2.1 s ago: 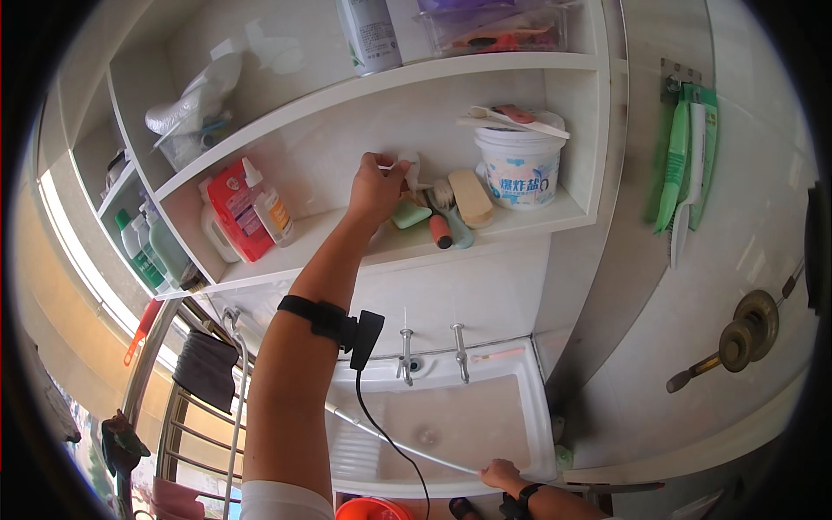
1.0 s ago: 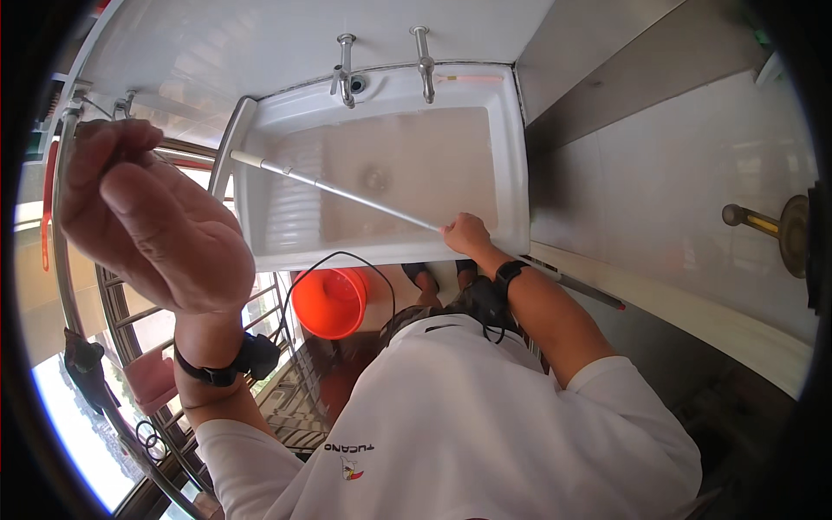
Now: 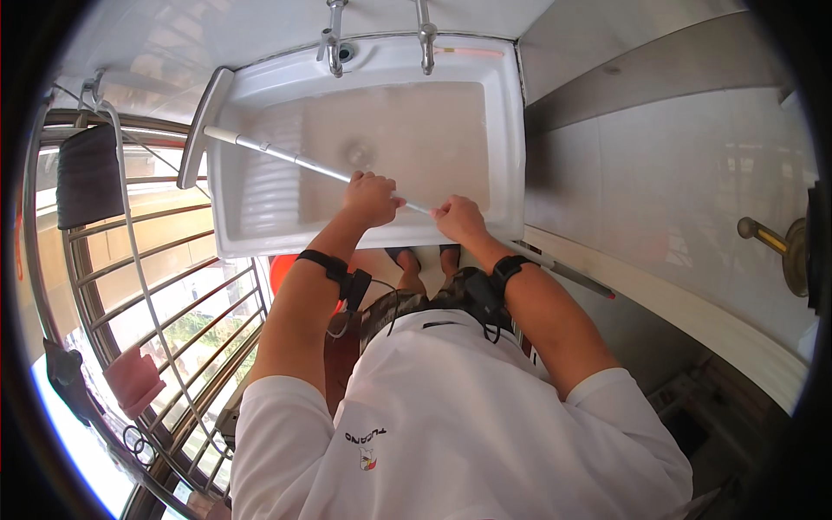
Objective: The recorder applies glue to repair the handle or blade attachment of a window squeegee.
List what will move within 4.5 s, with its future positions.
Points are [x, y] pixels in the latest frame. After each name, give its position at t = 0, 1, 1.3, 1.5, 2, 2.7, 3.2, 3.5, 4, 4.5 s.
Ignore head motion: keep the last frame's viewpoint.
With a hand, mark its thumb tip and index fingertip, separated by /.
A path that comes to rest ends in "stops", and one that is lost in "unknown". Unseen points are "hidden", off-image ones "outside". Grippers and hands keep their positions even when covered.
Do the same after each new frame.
long-handled window squeegee: [343, 178] [346, 177] [345, 176] [346, 176] [351, 168] [354, 168] [350, 171] [350, 173] [347, 172] [360, 170]

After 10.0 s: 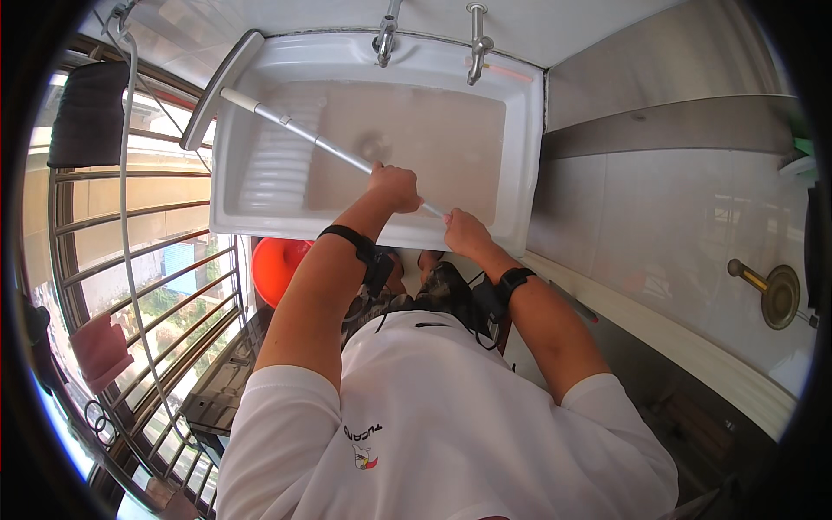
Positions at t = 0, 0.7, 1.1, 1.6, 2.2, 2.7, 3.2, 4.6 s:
long-handled window squeegee: [361, 165] [362, 165] [361, 165] [364, 167] [334, 147] [340, 151] [343, 155] [357, 168]
left hand: [416, 203]/[403, 193] [416, 203]/[403, 193] [415, 203]/[403, 194] [416, 202]/[404, 196] [367, 152]/[360, 146] [316, 142]/[320, 144] [313, 149]/[319, 147] [415, 197]/[403, 186]

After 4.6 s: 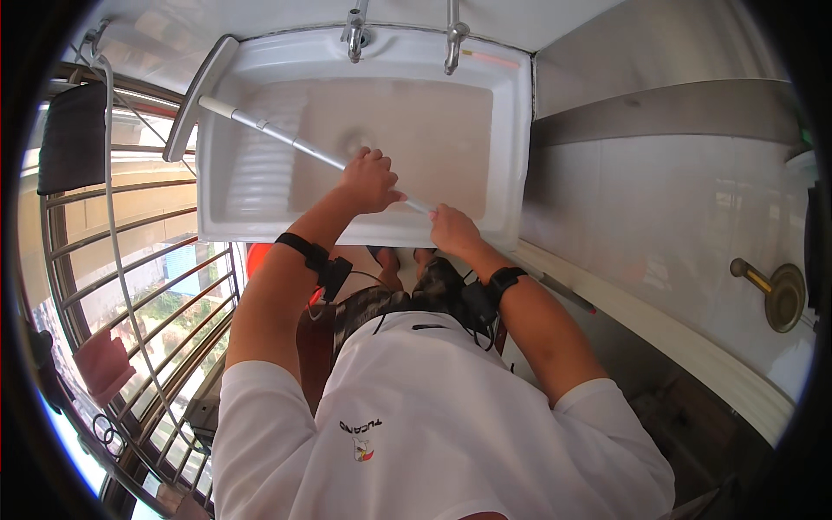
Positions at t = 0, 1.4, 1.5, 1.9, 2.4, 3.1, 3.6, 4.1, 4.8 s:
long-handled window squeegee: [341, 165] [400, 203] stops
left hand: [401, 193]/[388, 181] [399, 201]/[373, 194] stops
right hand: [433, 212]/[440, 217] [521, 257]/[526, 259] [522, 264]/[528, 265] [514, 264]/[522, 276] stops

